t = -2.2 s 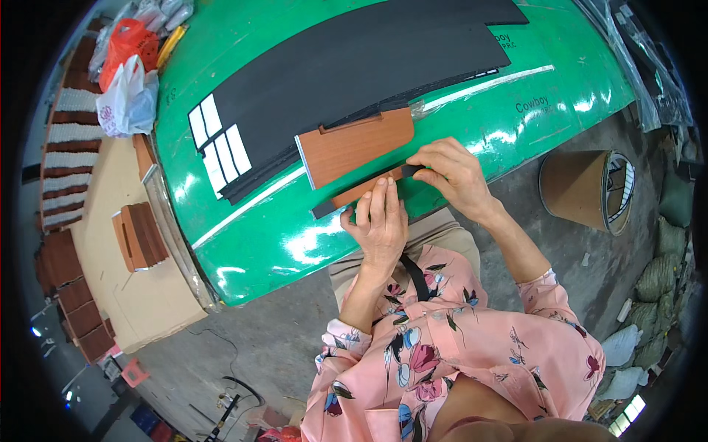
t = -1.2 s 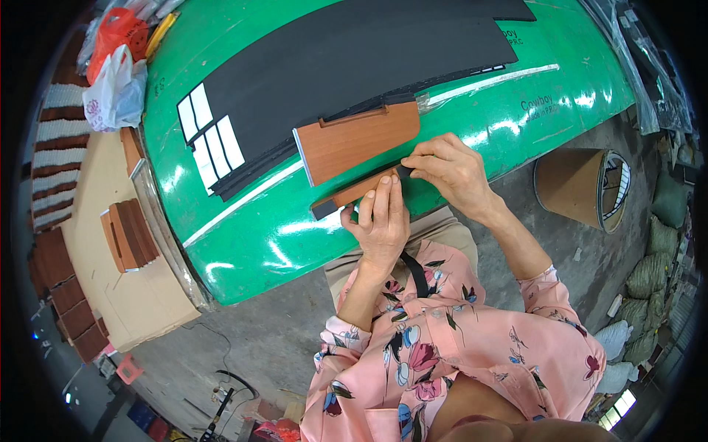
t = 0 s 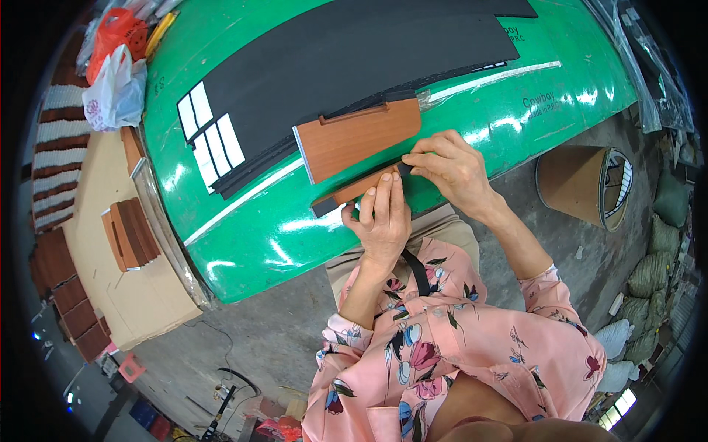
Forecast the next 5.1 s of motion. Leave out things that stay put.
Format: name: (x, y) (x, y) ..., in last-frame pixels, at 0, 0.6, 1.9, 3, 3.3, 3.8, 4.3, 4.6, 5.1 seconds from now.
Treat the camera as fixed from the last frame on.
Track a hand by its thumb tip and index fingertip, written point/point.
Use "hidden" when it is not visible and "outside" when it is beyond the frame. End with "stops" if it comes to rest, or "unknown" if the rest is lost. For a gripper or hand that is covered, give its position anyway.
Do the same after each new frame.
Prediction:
brown wooden panel with metal edge: (360, 188) (360, 183) (386, 128) (350, 145) stops
brown wooden panel with metal edge: hidden hidden (124, 232) (340, 215) (356, 195) (344, 194) stops
left hand: (396, 198)/(394, 179) (392, 194)/(396, 171) (140, 238)/(120, 243) (341, 216)/(321, 206) (346, 212)/(323, 201) (341, 224)/(287, 168) (280, 167)/(254, 155) stops
right hand: (417, 174)/(411, 160) (431, 161)/(423, 141) (443, 109)/(444, 88) (372, 207)/(352, 189) (259, 117)/(248, 113) (283, 138)/(260, 144) (282, 136)/(256, 140) (285, 139)/(249, 144) (286, 139)/(258, 149)

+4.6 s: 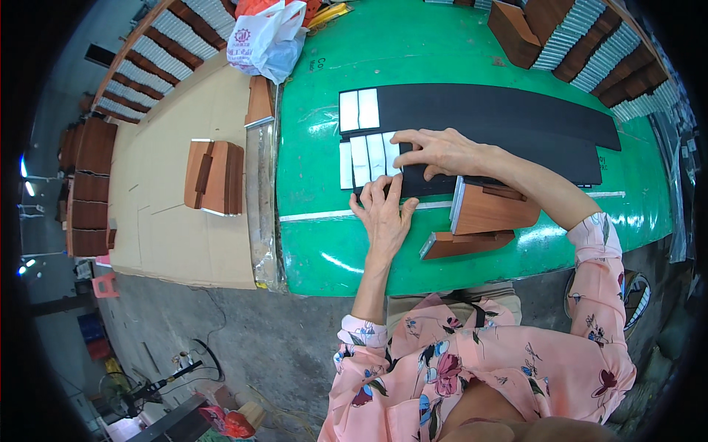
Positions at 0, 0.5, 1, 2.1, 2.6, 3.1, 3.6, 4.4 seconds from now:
small black foam pad: hidden hidden hidden (488, 214) (469, 249) (475, 268) (442, 258) (420, 231)
small black foam pad: hidden hidden hidden (494, 214) (479, 249) (489, 263) (536, 215) (431, 319)
left hand: (416, 200)/(398, 178) (411, 197)/(396, 179) (406, 197)/(393, 181) (419, 222)/(405, 203) (465, 253)/(461, 245) (473, 274)/(474, 265) (443, 264)/(442, 258) (425, 254)/(420, 229)
right hand: (428, 178)/(401, 167) (428, 179)/(403, 175) (425, 179)/(403, 174) (488, 228)/(484, 205) (499, 262)/(504, 224) (495, 263)/(486, 260) (537, 224)/(537, 217) (447, 312)/(455, 291)

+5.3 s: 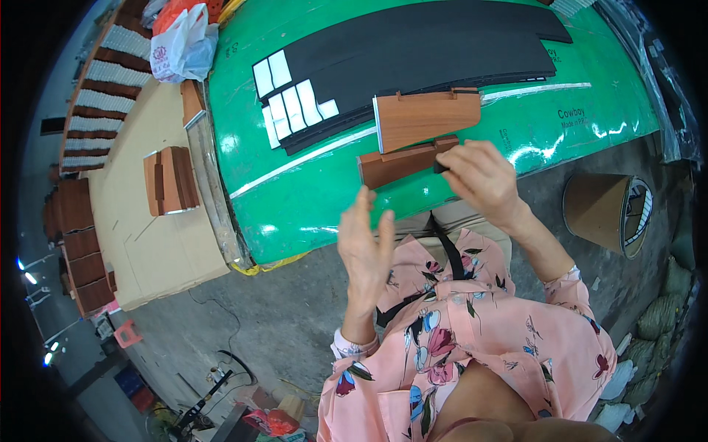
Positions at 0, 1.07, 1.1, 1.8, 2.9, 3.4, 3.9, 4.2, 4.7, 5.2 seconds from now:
small black foam pad: (440, 168) (379, 189) (379, 189) (378, 190) (380, 175) (378, 179) (369, 177) (363, 176) (366, 186) (366, 185)
small black foam pad: hidden hidden hidden hidden (379, 238) (383, 241) (464, 169) (457, 173) (443, 170) (441, 167)
left hand: (390, 218)/(368, 189) (394, 199)/(380, 185) (394, 199)/(380, 185) (394, 199)/(381, 185) (378, 183)/(374, 174) (374, 185)/(369, 177) (367, 187)/(371, 178) (428, 189)/(429, 173) stops
right hand: (449, 177)/(446, 165) (400, 197)/(389, 182) (401, 197)/(389, 182) (399, 197)/(388, 183) (394, 242)/(392, 232) (393, 245)/(389, 236) (466, 182)/(464, 163) (460, 183)/(456, 166) (454, 178)/(450, 164) (453, 177)/(448, 163)

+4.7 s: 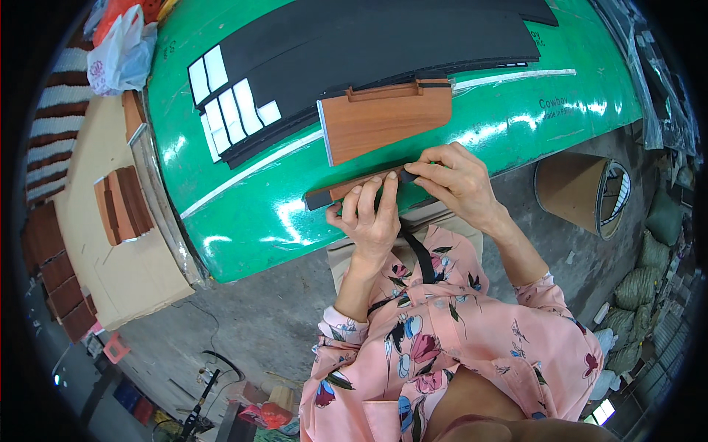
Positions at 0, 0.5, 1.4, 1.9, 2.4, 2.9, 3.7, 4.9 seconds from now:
brown wooden panel with metal edge: (358, 185) (358, 183) (347, 193) stops
brown wooden panel with metal edge: hidden hidden (118, 206) (121, 199) (134, 212) (245, 238) (259, 242) hidden
small black foam pad: (407, 175) (404, 172) (412, 131) (418, 144) (420, 176) (306, 253) (232, 270) (240, 273)
left hand: (385, 192)/(392, 178) (384, 193)/(392, 177) (213, 192)/(188, 185) (136, 210)/(120, 216) (161, 219)/(131, 223) (264, 241)/(241, 242) (277, 248)/(255, 239) unknown
right hand: (421, 183)/(415, 169) (419, 181)/(413, 167) (422, 144)/(416, 122) (424, 156)/(421, 136) (426, 181)/(421, 161) (331, 238)/(317, 226) (263, 251)/(247, 247) (270, 253)/(253, 251)

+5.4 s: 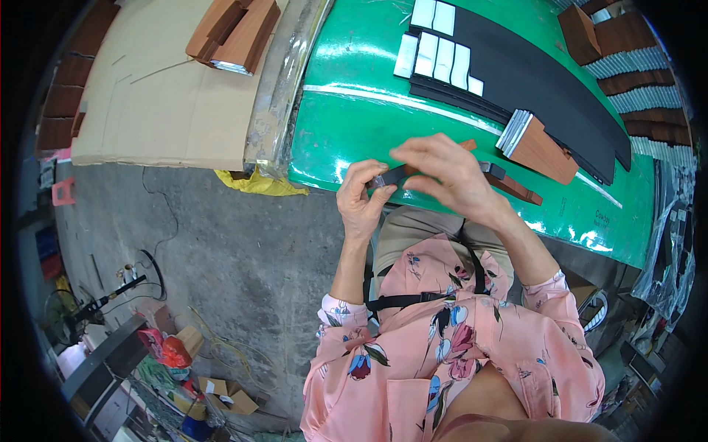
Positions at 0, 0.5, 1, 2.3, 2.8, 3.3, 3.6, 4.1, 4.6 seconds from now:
brown wooden panel with metal edge: (418, 169) (443, 156) (445, 159) (464, 137) stops
small black foam pad: (394, 176) (401, 167) (398, 171) (414, 152) stops
left hand: (396, 188)/(382, 169) (389, 175)/(386, 165) (377, 176)/(376, 163) (372, 154)/(355, 122) (429, 44)/(445, 27) (430, 45)/(431, 33) stops
right hand: (409, 181)/(400, 161) (412, 183)/(404, 169) (487, 140)/(484, 123) (465, 50)/(445, 39) (462, 54)/(444, 39) (463, 51)/(446, 35) (464, 56)/(446, 37) (464, 56)/(444, 43) (462, 52)/(453, 34)

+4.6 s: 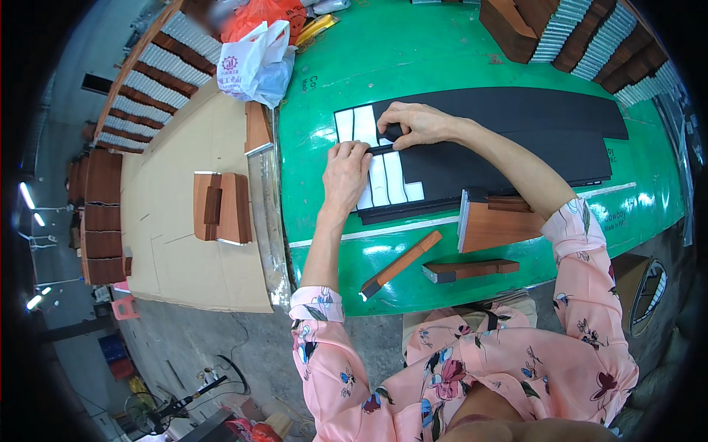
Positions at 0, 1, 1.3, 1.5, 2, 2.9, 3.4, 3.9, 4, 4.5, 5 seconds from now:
small black foam pad: (445, 276) (445, 276) (445, 276) (445, 276) (445, 276) (447, 267) (428, 264) (429, 273) (428, 274) hidden hidden
small black foam pad: (392, 133) (416, 240) (451, 276) (490, 284) (530, 291) (540, 261) (526, 258) (510, 269) stops
left hand: (368, 157)/(367, 148) (408, 244)/(404, 240) (439, 273)/(438, 271) (481, 283)/(478, 280) (497, 300)/(496, 293) (488, 298)/(493, 290) (476, 286)/(483, 276) (487, 283)/(489, 268) (486, 282)/(489, 268) unknown
right hand: (401, 146)/(386, 133) (433, 243)/(420, 237) (479, 283)/(479, 276) (506, 296)/(512, 285) (534, 293)/(537, 286) (541, 267)/(535, 258) (522, 269)/(522, 252) (515, 275)/(517, 263) (514, 275)/(516, 264) unknown

